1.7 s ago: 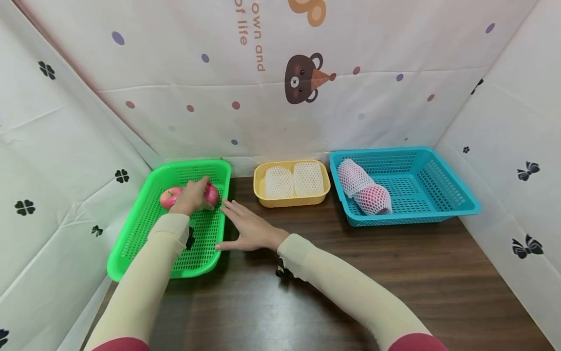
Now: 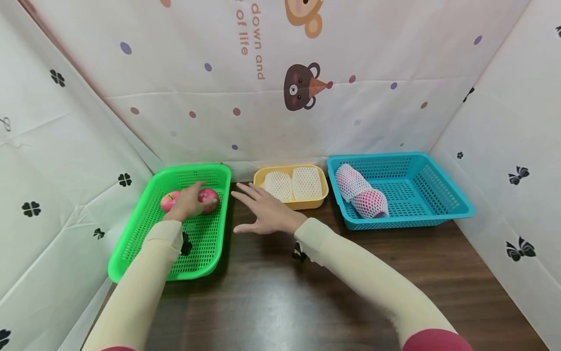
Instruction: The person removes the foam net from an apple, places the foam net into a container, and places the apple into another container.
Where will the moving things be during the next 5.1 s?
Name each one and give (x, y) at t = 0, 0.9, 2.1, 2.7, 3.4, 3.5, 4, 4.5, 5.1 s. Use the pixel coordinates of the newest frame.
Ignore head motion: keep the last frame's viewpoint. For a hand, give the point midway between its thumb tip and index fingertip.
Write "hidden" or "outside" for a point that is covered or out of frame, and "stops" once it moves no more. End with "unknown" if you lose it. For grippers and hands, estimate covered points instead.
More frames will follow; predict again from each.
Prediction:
red apple: (352, 184) (352, 184) (352, 184) (352, 184) (345, 184) (344, 183) (344, 180) stops
white foam net: (352, 182) (352, 182) (352, 182) (352, 182) (343, 183) (342, 182) stops
left hand: (209, 191) (235, 167) (308, 185) (334, 197) (346, 203) stops
right hand: (232, 212) (279, 172) (330, 161) (344, 168) (346, 176) (347, 177) (348, 176) (351, 174) (352, 172)

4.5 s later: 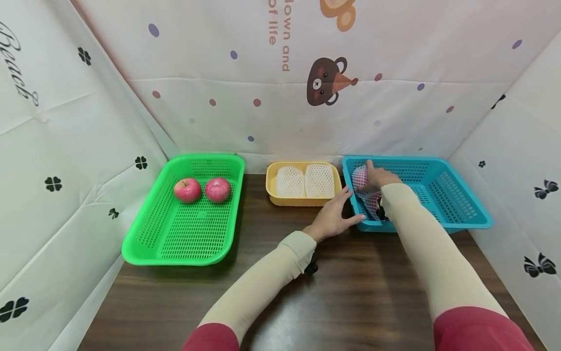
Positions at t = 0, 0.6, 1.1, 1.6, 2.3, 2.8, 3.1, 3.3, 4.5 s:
red apple: (362, 179) (361, 179) (360, 179) (361, 178) (367, 172) (370, 165) (368, 162) (368, 161) (357, 167)
white foam net: (361, 179) (360, 179) (359, 179) (360, 178) (366, 172) (369, 164) (367, 162) (367, 161) (356, 167)
right hand: (367, 174) (368, 173) (367, 173) (368, 173) (372, 166) (375, 164) (374, 162) (373, 161) (357, 167)

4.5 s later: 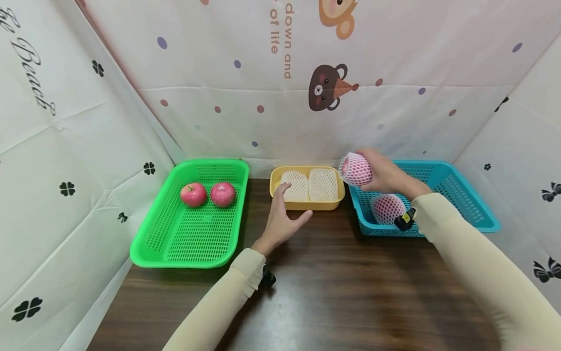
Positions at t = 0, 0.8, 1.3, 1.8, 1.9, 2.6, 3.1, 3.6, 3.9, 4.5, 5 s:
red apple: (356, 170) (331, 183) (312, 196) (300, 209) (298, 211) (287, 221) stops
white foam net: (355, 170) (330, 183) (311, 196) (300, 209) (297, 211) (287, 221) stops
left hand: (302, 198) (285, 210) (279, 217) (275, 221) (276, 221) (273, 220) stops
right hand: (359, 171) (333, 184) (314, 198) (303, 209) (301, 212) (289, 223) stops

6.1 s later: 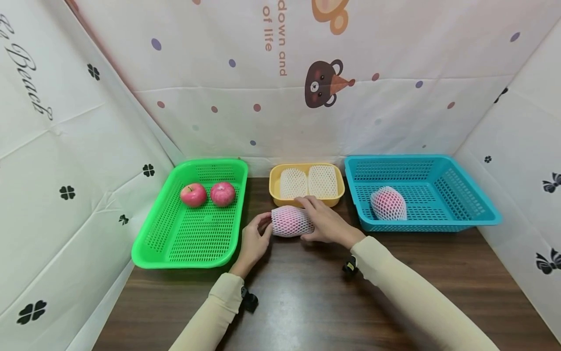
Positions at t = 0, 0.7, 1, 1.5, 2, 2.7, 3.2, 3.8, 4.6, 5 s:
red apple: (290, 221) (292, 221) (291, 221) (289, 221) (288, 222) (286, 222) (285, 222) (279, 222) (274, 225) (275, 226)
white foam net: (291, 221) (298, 221) (300, 221) (300, 222) (300, 223) (300, 223) (297, 223) (298, 221) (301, 221) (304, 221)
left hand: (274, 220) (284, 221) (289, 222) (287, 222) (287, 222) (285, 224) (284, 225) (282, 224) (277, 226) (276, 228)
right hand: (299, 220) (305, 220) (307, 220) (310, 220) (312, 221) (308, 222) (309, 222) (314, 221) (319, 221) (320, 217)

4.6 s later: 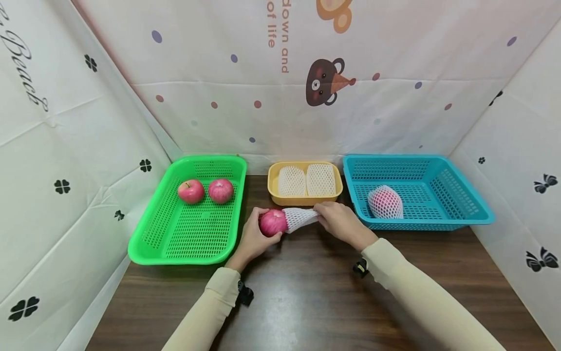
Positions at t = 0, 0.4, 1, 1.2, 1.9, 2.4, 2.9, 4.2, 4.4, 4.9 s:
white foam net: (300, 218) (303, 219) (307, 211) (307, 210) (301, 197) (291, 180) (283, 170) (286, 173) stops
right hand: (318, 218) (319, 215) (315, 210) (315, 211) (313, 202) (303, 184) (293, 175) (289, 178) stops

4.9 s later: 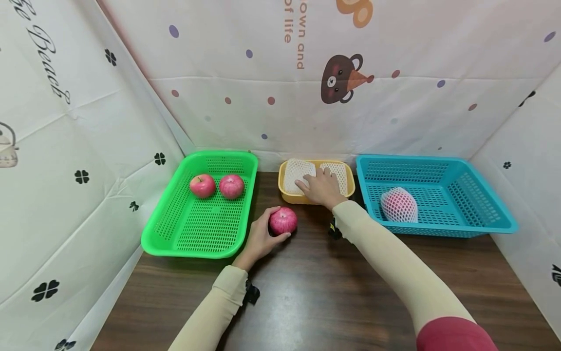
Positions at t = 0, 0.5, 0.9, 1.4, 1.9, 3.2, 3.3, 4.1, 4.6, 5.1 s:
red apple: (283, 221) (283, 221) (283, 221) (284, 221) (285, 220) (283, 203) (282, 201) (260, 188) (238, 181) (219, 183)
right hand: (302, 179) (293, 178) (290, 184) unknown

